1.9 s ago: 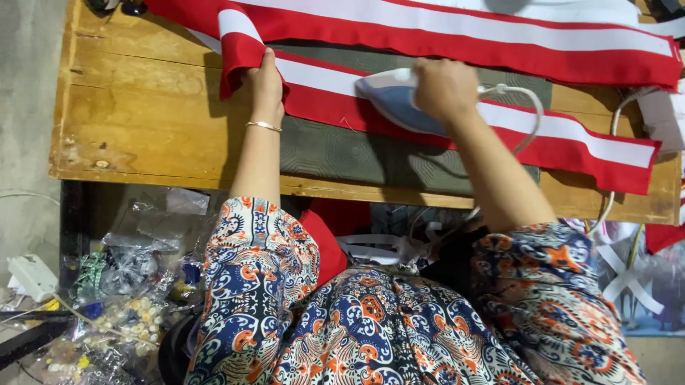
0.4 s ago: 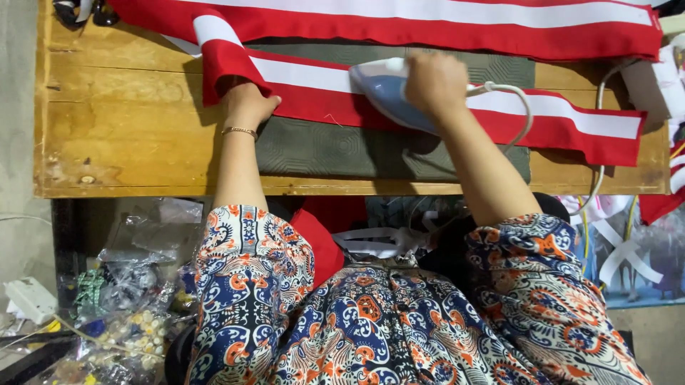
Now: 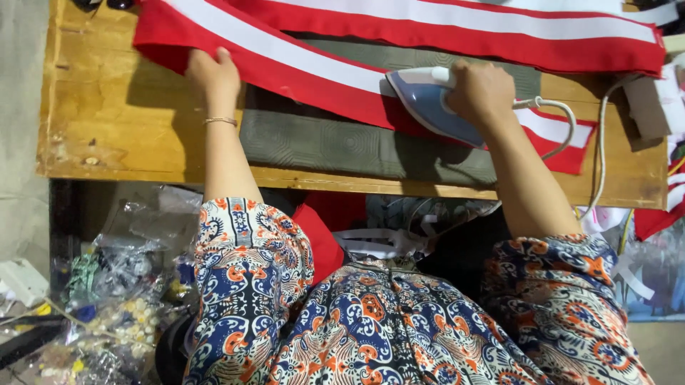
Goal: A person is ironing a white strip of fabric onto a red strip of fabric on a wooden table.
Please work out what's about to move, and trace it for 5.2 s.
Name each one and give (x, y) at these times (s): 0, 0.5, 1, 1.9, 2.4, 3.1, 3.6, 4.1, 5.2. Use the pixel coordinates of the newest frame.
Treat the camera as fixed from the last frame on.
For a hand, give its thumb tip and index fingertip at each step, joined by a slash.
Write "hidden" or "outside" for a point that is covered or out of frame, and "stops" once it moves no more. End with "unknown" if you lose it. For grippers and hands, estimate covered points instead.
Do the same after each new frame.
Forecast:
blue and white iron: (444, 104) (377, 92) (440, 106) (395, 89) (458, 117) (508, 122) (601, 65) (641, 92) (618, 118)
red fabric strip with white stripe: (321, 81) (313, 88) (323, 92) (318, 87) (318, 84) (325, 93) (308, 95) (328, 107) (329, 80)
left hand: (218, 49)/(213, 53) (283, 77)/(274, 116) (281, 92)/(280, 121) (285, 90)/(279, 113) (286, 89)/(281, 102) (283, 74)/(267, 90) (346, 76)/(346, 58) (384, 84)/(386, 70) (289, 85)/(271, 78)
right hand: (454, 92)/(461, 80) (401, 83)/(392, 74) (456, 91)/(450, 89) (398, 77)/(388, 72) (467, 109)/(468, 97) (504, 115)/(513, 98) (577, 100)/(588, 94) (602, 129)/(631, 119) (482, 128)/(474, 130)

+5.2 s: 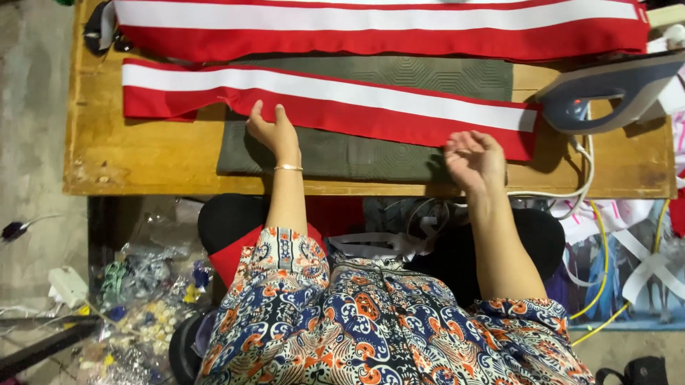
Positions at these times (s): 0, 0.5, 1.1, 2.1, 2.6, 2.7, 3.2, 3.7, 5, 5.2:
red fabric strip with white stripe: (305, 99) (306, 99) (272, 65) (320, 56) (353, 5) stops
plain red fabric strip: (238, 257) (238, 257) (238, 257) (238, 257) (238, 257) (238, 257) (283, 220) (275, 206) (258, 81) (201, 29)
left hand: (277, 106)/(260, 102) (256, 88)/(256, 91) (138, 61)/(149, 42) (143, 51)/(152, 56) (286, 76)/(270, 91) (306, 106)/(295, 107) (291, 166)/(290, 165) (285, 156)/(285, 161) (211, 96)/(216, 22) (89, 19)/(98, 0)
right hand: (471, 131)/(466, 134) (398, 133)/(370, 150) (417, 73)/(413, 73) (501, 71)/(516, 76) (354, 133)/(348, 129) (328, 162)/(327, 160) (301, 193)/(294, 168) (308, 178)/(304, 155) (376, 82)/(370, 76) (368, 81)/(379, 84)

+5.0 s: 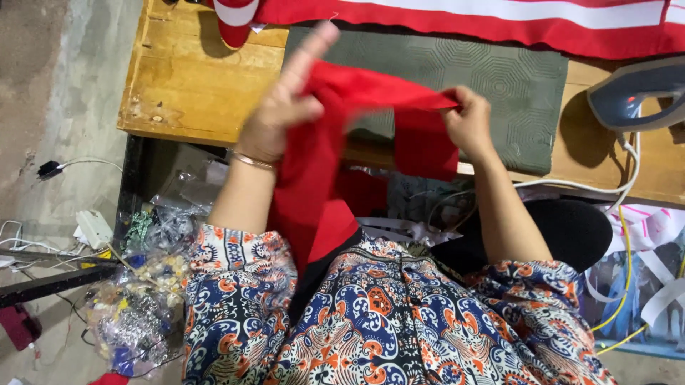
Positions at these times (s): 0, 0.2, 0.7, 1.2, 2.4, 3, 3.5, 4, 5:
plain red fabric strip: (337, 91) (289, 33) (309, 99) (338, 102) (360, 109) (361, 109) (361, 109) (351, 90) (417, 169)
left hand: (319, 106)/(327, 32) (196, 13)/outside (189, 72)/(185, 69) (278, 94)/(264, 93) (259, 95)/(258, 83) (374, 120)/(366, 93) (346, 92)/(322, 72) (232, 28)/(201, 20) unknown
right hand: (443, 104)/(437, 97) (435, 103)/(448, 107) (475, 106)/(499, 97) (472, 148)/(482, 117) (488, 154)/(491, 134) (456, 144)/(481, 116) (469, 135)/(492, 114) (470, 121)/(495, 102) (466, 122)/(482, 103)

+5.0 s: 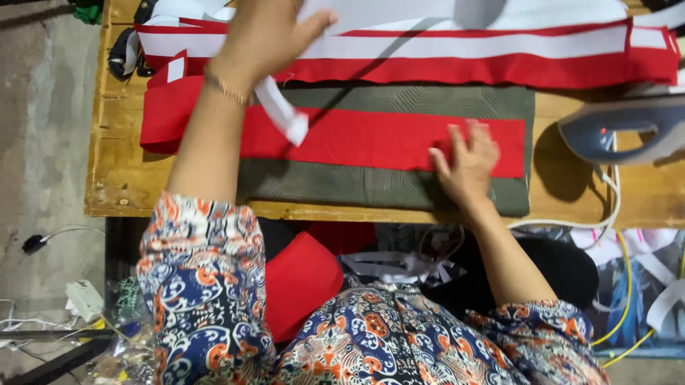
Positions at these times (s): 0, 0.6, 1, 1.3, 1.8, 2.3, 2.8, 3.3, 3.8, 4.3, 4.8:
white fabric strip: hidden (351, 207) (266, 162) (304, 175) (354, 203) (313, 177) (310, 175) (306, 173) (311, 172) (303, 170) (307, 167)
right hand: (434, 151)/(448, 130) (464, 164)/(459, 157) (488, 173)/(474, 161) (442, 180)/(443, 184) (505, 167)/(507, 170) (494, 194)/(520, 187) (495, 192)/(499, 189) (495, 189)/(500, 186) (498, 191)/(501, 187) (497, 180)/(503, 177) (506, 183)/(506, 181)

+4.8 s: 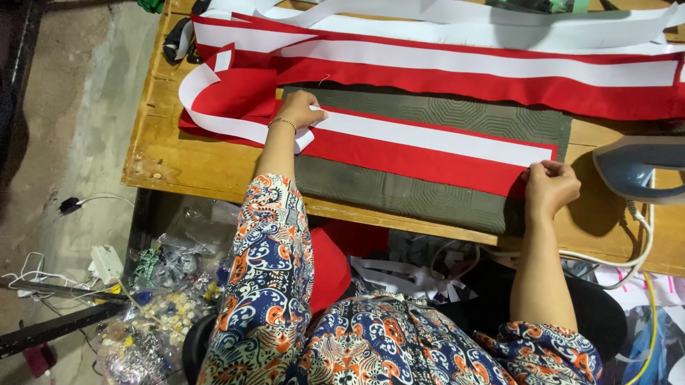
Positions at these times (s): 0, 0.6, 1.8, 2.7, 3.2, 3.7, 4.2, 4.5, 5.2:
blue and white iron: (644, 169) (644, 169) (644, 169) (644, 169) (649, 169) (517, 150) (501, 153) (497, 150) (476, 158)
left hand: (327, 116)/(318, 115) (341, 122)/(328, 119) (370, 136)/(326, 120) (374, 133)/(328, 117) (375, 131)/(327, 115) (366, 129)/(317, 114) (361, 129)/(320, 115) stops
right hand: (539, 167)/(540, 166) (534, 168)/(535, 164) (531, 170)/(534, 167) (541, 177)/(548, 164) (649, 182)/outside (515, 140)/(562, 132) (481, 153)/(524, 139) (474, 139)/(514, 132) (448, 150)/(487, 140)

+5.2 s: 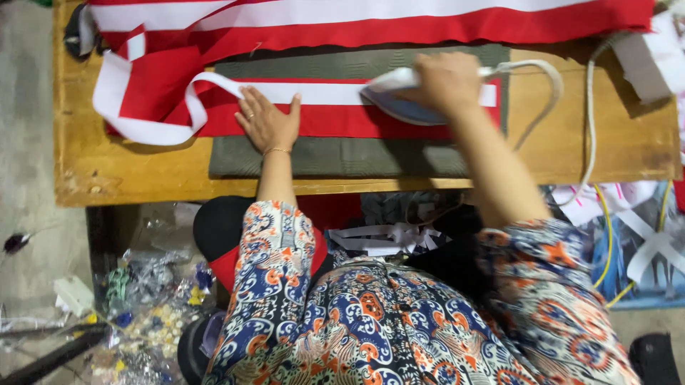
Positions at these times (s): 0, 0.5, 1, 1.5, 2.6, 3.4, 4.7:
blue and white iron: (415, 96) (484, 95) (429, 100) (352, 95) (463, 94) (467, 87) (478, 94)
left hand: (298, 94)/(248, 87) (296, 95)/(246, 90) (290, 93)/(241, 89) (278, 98)/(246, 91) (286, 92)/(245, 88) (288, 88)/(247, 85) (292, 91)/(251, 86)
right hand: (392, 96)/(429, 79) (464, 96)/(504, 75) (413, 101)/(450, 78) (328, 95)/(357, 73) (443, 89)/(485, 70) (469, 100)/(473, 48) (457, 93)/(495, 74)

